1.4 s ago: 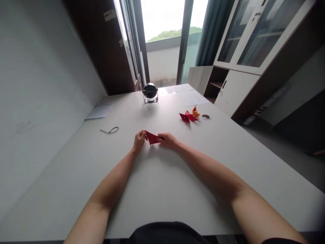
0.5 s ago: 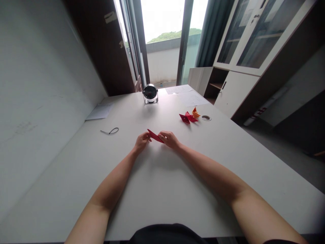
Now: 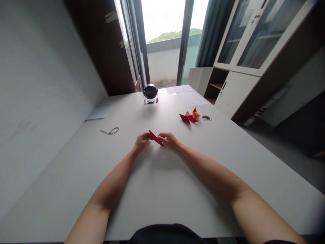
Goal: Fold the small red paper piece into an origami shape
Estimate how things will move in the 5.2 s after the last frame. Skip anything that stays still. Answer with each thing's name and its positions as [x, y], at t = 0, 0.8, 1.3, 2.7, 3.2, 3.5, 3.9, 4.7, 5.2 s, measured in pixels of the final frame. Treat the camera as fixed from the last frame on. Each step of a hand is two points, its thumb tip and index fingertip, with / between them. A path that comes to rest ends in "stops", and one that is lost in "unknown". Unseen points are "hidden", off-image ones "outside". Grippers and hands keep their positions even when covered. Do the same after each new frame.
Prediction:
left hand: [153, 136]/[153, 137] [155, 138]/[152, 130] [155, 137]/[152, 134] [152, 135]/[153, 136] [155, 138]/[156, 138] [153, 135]/[154, 137] [151, 134]/[152, 137] stops
right hand: [158, 138]/[159, 142] [160, 137]/[161, 137] [161, 136]/[161, 136] [158, 137]/[157, 136] [158, 136]/[157, 138] [157, 136]/[158, 137] [157, 139]/[157, 138] [161, 135]/[159, 133] [157, 140]/[155, 137]

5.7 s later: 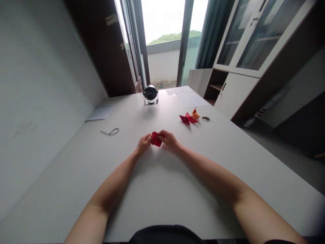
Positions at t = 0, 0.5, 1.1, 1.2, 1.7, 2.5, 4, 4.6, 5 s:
right hand: [158, 137]/[159, 137] [159, 135]/[160, 135] [159, 136]/[159, 134] [159, 136]/[159, 136] [158, 138]/[157, 139] [162, 132]/[161, 130] [158, 138]/[157, 140] [157, 140]/[157, 143] [158, 138]/[157, 139]

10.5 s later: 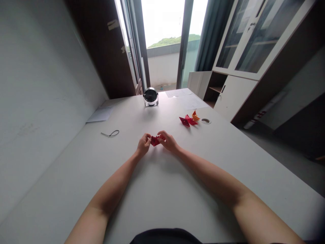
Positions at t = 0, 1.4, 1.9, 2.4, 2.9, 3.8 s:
left hand: [152, 138]/[151, 138] [148, 136]/[147, 136] [148, 136]/[147, 136] [154, 139]/[153, 139] [154, 139]/[152, 142] [154, 139]/[153, 145]
right hand: [159, 139]/[158, 136] [157, 143]/[157, 143] [159, 141]/[161, 143] [159, 141]/[157, 137] [158, 142]/[159, 143] [156, 143]/[158, 143]

